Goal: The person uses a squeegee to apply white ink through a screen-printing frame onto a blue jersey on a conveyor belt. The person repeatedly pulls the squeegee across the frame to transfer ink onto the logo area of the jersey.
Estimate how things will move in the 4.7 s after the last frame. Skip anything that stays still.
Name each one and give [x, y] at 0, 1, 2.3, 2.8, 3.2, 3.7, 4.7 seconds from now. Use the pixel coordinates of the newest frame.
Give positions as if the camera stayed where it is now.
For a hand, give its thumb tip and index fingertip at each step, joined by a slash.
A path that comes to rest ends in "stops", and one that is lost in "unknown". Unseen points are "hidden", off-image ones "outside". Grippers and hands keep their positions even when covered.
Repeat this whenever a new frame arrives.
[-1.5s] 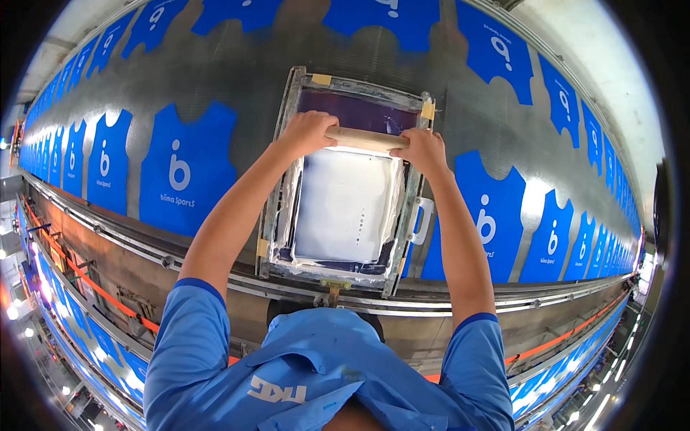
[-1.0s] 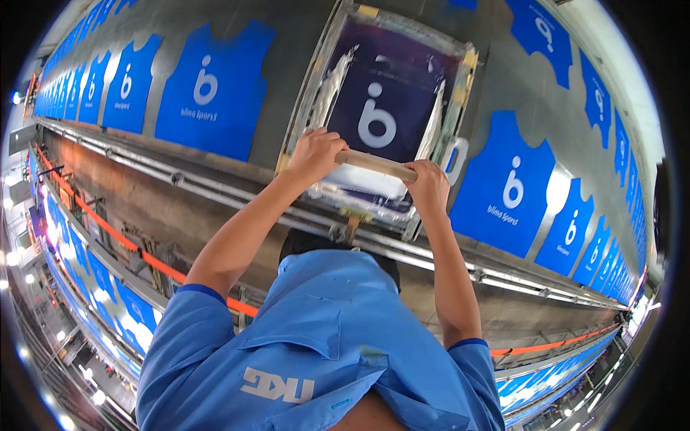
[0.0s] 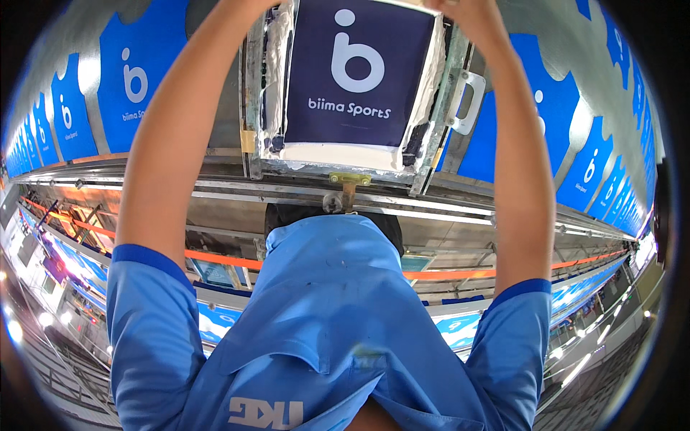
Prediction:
wooden squeegee: hidden hidden outside [355, 150] [384, 120] [342, 106] outside
screen-printing frame: [358, 67] [358, 67] [358, 67] [358, 67] [358, 67] [358, 67] [362, 44]
left hand: outside outside outside [307, 151]/[318, 137] [365, 130]/[341, 106] [328, 119]/[299, 97] outside
right hand: [435, 9]/[453, 3] outside outside [398, 160]/[404, 149] [405, 139]/[421, 125] [370, 124]/[385, 105] [459, 66]/[467, 59]

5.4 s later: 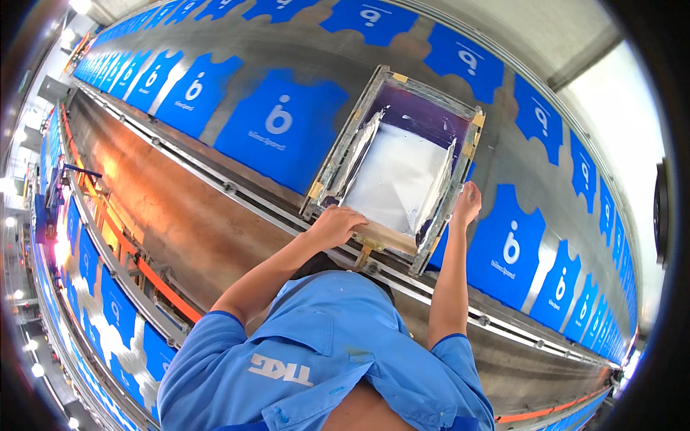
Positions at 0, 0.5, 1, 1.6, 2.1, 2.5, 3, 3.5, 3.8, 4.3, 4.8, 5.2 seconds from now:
wooden squeegee: [379, 235] [269, 172] [270, 168] [261, 164] [322, 88] [293, 127] [251, 175] [320, 90] [281, 142] [306, 104] [298, 119] [269, 154]
screen-printing frame: [397, 169] [299, 122] [299, 121] [279, 109] stops
left hand: [348, 229]/[361, 222] [246, 168]/[255, 161] [246, 164]/[252, 158] [243, 157]/[247, 154] [297, 88]/[305, 81] [271, 124]/[276, 119] [229, 163]/[238, 159] [295, 84]/[298, 80] [258, 132]/[263, 130] [282, 99]/[286, 97] [276, 113]/[279, 110] [249, 145]/[254, 142]
right hand: [467, 181]/[467, 182] [359, 137]/[365, 136] [361, 141]/[371, 134] [273, 176]/[284, 164] [336, 96]/[349, 94] [309, 135]/[320, 133] [278, 192]/[278, 177] [335, 99]/[349, 95] [301, 155]/[306, 145] [322, 114]/[333, 111] [313, 130]/[325, 126] [292, 169]/[295, 157]

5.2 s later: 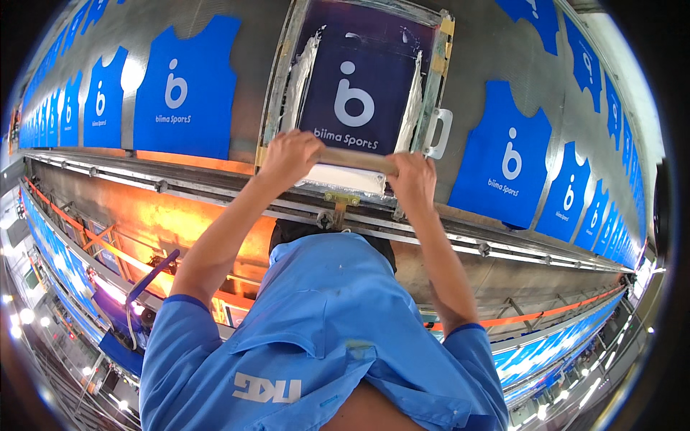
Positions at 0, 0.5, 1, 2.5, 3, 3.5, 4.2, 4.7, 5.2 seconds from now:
wooden squeegee: [353, 159] [381, 42] [351, 177] [359, 156] [351, 169] [342, 171] [377, 31] [357, 127] [343, 189]
screen-printing frame: [357, 101] [357, 101] [357, 101] [349, 96] [345, 94] [337, 88] [351, 91] stops
left hand: [315, 152]/[319, 145] [341, 44]/[343, 34] [313, 171]/[317, 162] [328, 162]/[338, 148] [323, 177]/[313, 163] [308, 173]/[309, 165] [338, 33]/[342, 18] [318, 128]/[320, 120] [298, 183]/[308, 176]
right hand: [390, 171]/[392, 157] [408, 59]/[422, 52] [385, 184]/[388, 175] [441, 92]/[445, 91] [444, 91]/[445, 92] [430, 97]/[432, 95] [408, 47]/[420, 32] [385, 139]/[393, 130] [380, 197]/[378, 182]

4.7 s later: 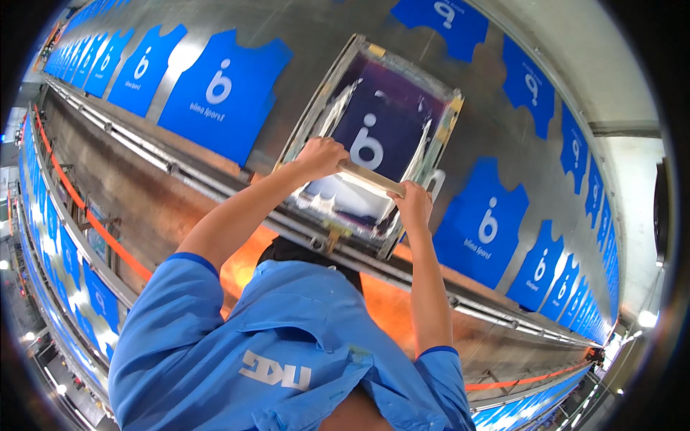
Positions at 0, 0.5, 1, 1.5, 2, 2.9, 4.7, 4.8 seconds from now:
wooden squeegee: [370, 178] [343, 225] [400, 108] [347, 215] [397, 113] [402, 129] stops
screen-printing frame: [370, 148] [370, 148] [370, 148] [370, 148] [370, 148] [370, 148] [376, 162] [375, 160]
left hand: [338, 168]/[342, 163] [308, 206]/[318, 203] [372, 102]/[375, 92] [313, 194]/[316, 189] [371, 107]/[375, 96] [374, 124]/[377, 117] [383, 120]/[390, 113] [380, 123]/[388, 116]
right hand: [390, 194]/[398, 189] [373, 243]/[375, 228] [419, 127]/[430, 124] [372, 225]/[373, 220] [417, 133]/[426, 131] [422, 146]/[434, 142] [437, 191]/[442, 187] [437, 188]/[443, 185]

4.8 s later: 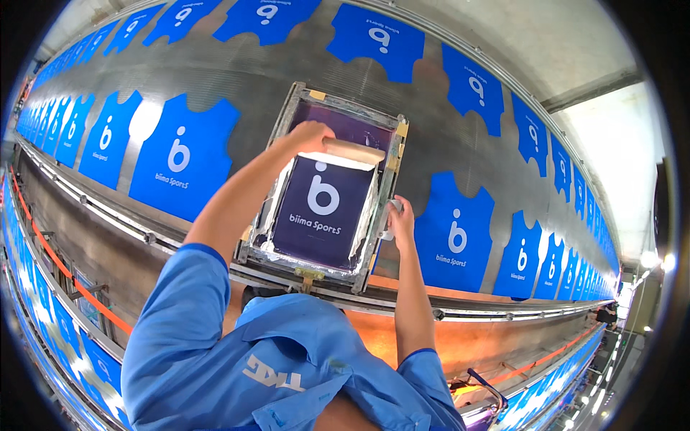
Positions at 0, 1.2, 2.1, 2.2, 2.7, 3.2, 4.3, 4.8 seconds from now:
wooden squeegee: [348, 150] [313, 251] [346, 133] [345, 136] [311, 238] [329, 190] [339, 154] [319, 199]
left hand: [326, 153]/[333, 143] [281, 251]/[286, 243] [315, 133]/[320, 117] [314, 138]/[318, 123] [281, 233]/[287, 227] [293, 186]/[295, 181] [309, 153]/[311, 143] [285, 191]/[289, 186]
right hand: [390, 206]/[395, 199] [389, 191]/[386, 188] [370, 148]/[378, 134] [366, 153]/[375, 142] [340, 246]/[341, 237] [356, 204]/[359, 195] [361, 170]/[370, 162] [340, 209]/[347, 202]

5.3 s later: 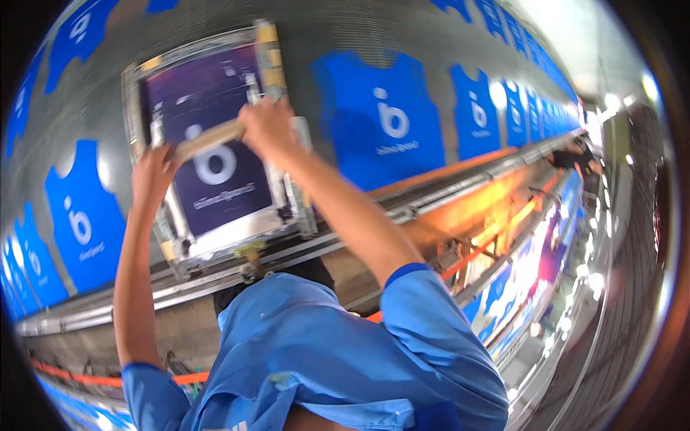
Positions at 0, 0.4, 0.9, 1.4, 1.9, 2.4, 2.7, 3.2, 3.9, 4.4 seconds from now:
wooden squeegee: [209, 139] [213, 87] [242, 231] [239, 200] [210, 91] [248, 217] [253, 235] [241, 233] [215, 137] [213, 98]
left hand: [176, 163]/[170, 156] [182, 107]/[178, 94] [212, 245]/[208, 237] [226, 209]/[211, 200] [187, 108]/[187, 93] [220, 236]/[226, 218] [224, 255]/[224, 239] [209, 255]/[210, 244] [179, 163]/[177, 151] [183, 118]/[181, 100]
right hand: [246, 136]/[249, 126] [243, 89]/[253, 75] [276, 221]/[273, 212] [258, 197]/[265, 181] [295, 128]/[303, 116] [297, 106]/[299, 95] [304, 97]/[300, 96] [292, 116]/[290, 114] [289, 121]/[295, 103] [242, 100]/[250, 81]

